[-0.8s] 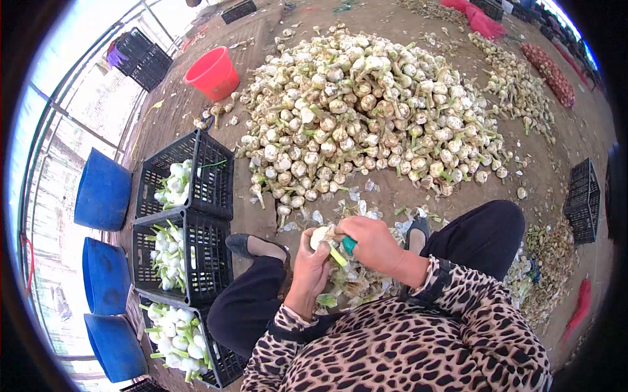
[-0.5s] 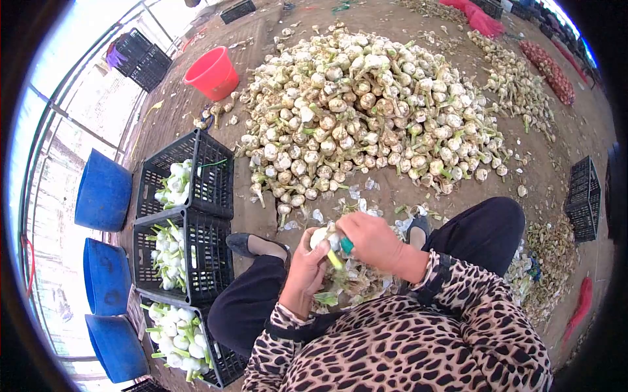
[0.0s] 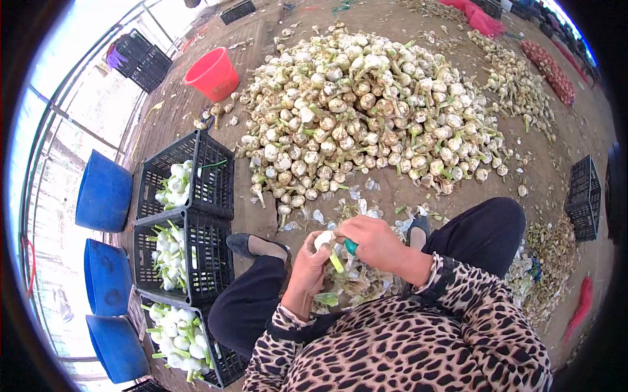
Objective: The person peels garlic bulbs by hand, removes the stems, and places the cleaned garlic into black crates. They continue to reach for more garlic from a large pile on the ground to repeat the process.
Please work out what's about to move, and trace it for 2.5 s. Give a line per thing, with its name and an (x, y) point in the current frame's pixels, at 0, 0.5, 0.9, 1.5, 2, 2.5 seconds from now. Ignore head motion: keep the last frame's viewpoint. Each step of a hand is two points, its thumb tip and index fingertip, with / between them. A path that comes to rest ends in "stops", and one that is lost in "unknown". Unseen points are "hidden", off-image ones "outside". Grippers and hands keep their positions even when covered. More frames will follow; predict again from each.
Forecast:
white garlic bulb with green stem: (325, 242) (331, 244) (328, 247) (336, 248) (237, 230) hidden
small teal-handled knife: (349, 245) (364, 230) (346, 251) (371, 226) (355, 257) hidden
left hand: (326, 243)/(327, 231) (335, 250)/(331, 235) (338, 250)/(330, 237) (344, 264)/(335, 234) (240, 238)/(237, 225) (284, 230)/(280, 221)
right hand: (348, 243)/(341, 233) (360, 228)/(355, 218) (351, 245)/(345, 236) (372, 219)/(365, 210) (360, 256)/(350, 250) (358, 245)/(355, 243)

